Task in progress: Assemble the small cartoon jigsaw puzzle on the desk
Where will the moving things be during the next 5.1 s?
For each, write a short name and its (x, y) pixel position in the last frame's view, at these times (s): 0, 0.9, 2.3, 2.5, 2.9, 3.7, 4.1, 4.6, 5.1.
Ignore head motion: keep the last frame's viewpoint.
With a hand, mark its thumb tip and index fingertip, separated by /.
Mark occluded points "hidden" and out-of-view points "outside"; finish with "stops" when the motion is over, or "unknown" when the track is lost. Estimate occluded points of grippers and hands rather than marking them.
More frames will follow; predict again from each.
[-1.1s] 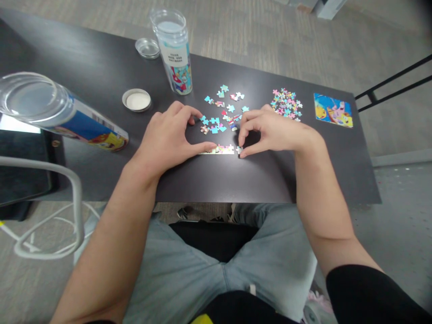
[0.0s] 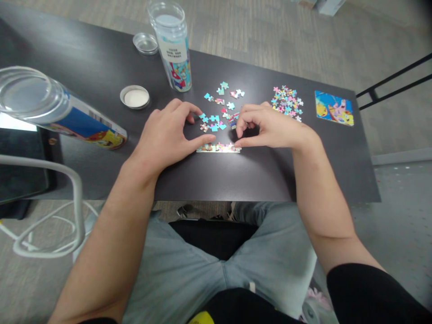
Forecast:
red and white puzzle piece: hidden (224, 110) (220, 129) (216, 138) (215, 147) stops
left hand: (209, 137)/(201, 119) (205, 130)/(202, 120) (220, 135)/(218, 131) (216, 144)/(214, 141) (215, 154)/(208, 151) (215, 153)/(215, 149) (213, 149)/(216, 149) (214, 149)/(217, 151) (205, 132)/(207, 132)
right hand: (232, 149)/(240, 141) (225, 117)/(222, 109) (215, 139)/(217, 120) (220, 134)/(222, 115) (220, 143)/(221, 127) (216, 149)/(215, 129) (234, 108)/(236, 102) (244, 108)/(243, 105) (237, 119)/(241, 113)

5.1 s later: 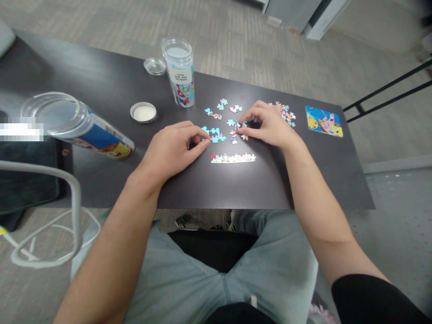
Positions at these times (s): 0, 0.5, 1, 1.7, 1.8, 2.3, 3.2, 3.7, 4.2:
dark blue corner puzzle piece: (234, 140) (234, 140) (234, 140) (234, 140) (233, 140) (226, 143) (211, 156) (209, 159) (210, 160)
left hand: (206, 143)/(208, 143) (203, 141)/(204, 140) (203, 142)/(202, 141) (203, 141)/(201, 139) (203, 141)/(202, 139) (211, 144)/(211, 143) (208, 155)/(203, 157) (205, 155)/(200, 158) (206, 157)/(200, 157)
right hand: (236, 131)/(239, 125) (241, 123)/(237, 118) (244, 117)/(239, 111) (232, 147)/(232, 140) (231, 147)/(231, 140) (222, 152)/(228, 145) (216, 158)/(219, 149) (214, 167)/(215, 157) (215, 167)/(214, 163)

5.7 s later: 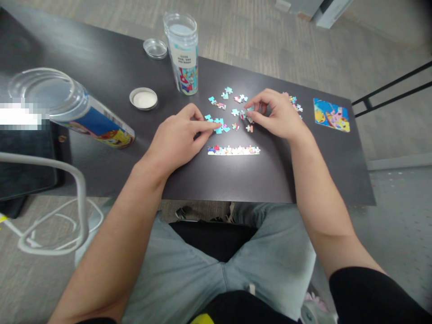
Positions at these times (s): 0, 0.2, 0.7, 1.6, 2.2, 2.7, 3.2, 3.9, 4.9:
red and pink puzzle piece: (238, 99) (238, 99) (238, 99) (238, 99) (235, 110) (235, 111) (227, 121) (213, 140) (210, 143)
left hand: (207, 133)/(216, 131) (207, 136)/(217, 133) (205, 132)/(212, 121) (205, 131)/(211, 120) (205, 132)/(212, 121) (206, 132)/(212, 120) (206, 132)/(211, 121) (212, 155)/(214, 125) (214, 150)/(214, 124)

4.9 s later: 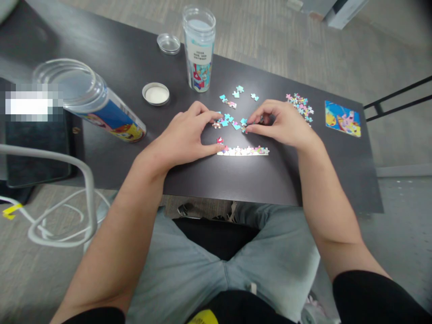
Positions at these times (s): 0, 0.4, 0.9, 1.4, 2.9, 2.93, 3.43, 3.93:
red and teal puzzle piece: (245, 131) (249, 130) (238, 130) (220, 134) (225, 130) (225, 130) (225, 130) (222, 136)
left hand: (223, 149)/(224, 122) (216, 136)/(227, 131) (224, 131)/(232, 128) (217, 139)/(223, 120) (220, 146)/(222, 124) stops
right hand: (243, 131)/(248, 126) (245, 134)/(251, 130) (232, 132)/(241, 129) (219, 137)/(222, 134) (219, 134)/(222, 126) (218, 135)/(222, 125) (225, 132)/(220, 124) (221, 134)/(216, 127)

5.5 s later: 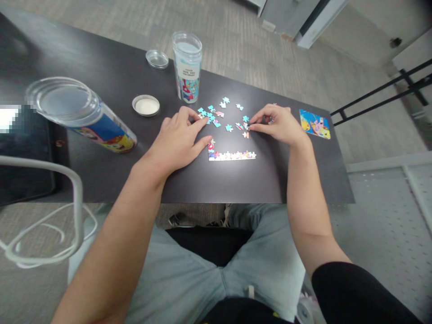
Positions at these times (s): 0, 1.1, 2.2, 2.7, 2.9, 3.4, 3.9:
joined puzzle border strip: (232, 156) (235, 166) stops
whitish puzzle piece: (253, 155) (256, 165) stops
red and pink puzzle piece: (211, 149) (213, 155) hidden hidden hidden (213, 160) (213, 160)
red and teal puzzle piece: (212, 142) (215, 150) stops
red-striped teal puzzle piece: (239, 127) (238, 130) (213, 144) stops
left hand: (207, 138)/(209, 122) (215, 161)/(210, 125) (216, 163)/(214, 125) (217, 163)/(215, 125) (216, 160)/(213, 123) (211, 138)/(204, 118) (203, 135)/(208, 120)
right hand: (247, 130)/(249, 124) (235, 134)/(234, 126) (208, 147)/(213, 144) (212, 137)/(215, 137) (222, 120)/(225, 123) (237, 123)/(233, 123) (232, 130)/(226, 125)

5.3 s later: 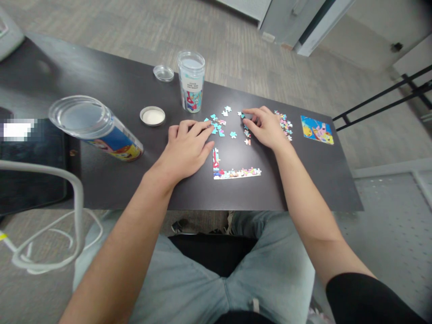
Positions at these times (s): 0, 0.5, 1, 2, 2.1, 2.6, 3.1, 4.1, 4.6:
light green-blue puzzle piece: (225, 113) (225, 113) (225, 113) (230, 121) (231, 123) (231, 126) (226, 132) (217, 146) (217, 146)
left hand: (213, 143)/(218, 128) (218, 146)/(222, 132) (218, 147)/(220, 134) (219, 148)/(219, 132) (218, 148)/(219, 132) (220, 158)/(219, 130) (216, 156)/(218, 132) (215, 154)/(219, 131) (211, 152)/(214, 146)

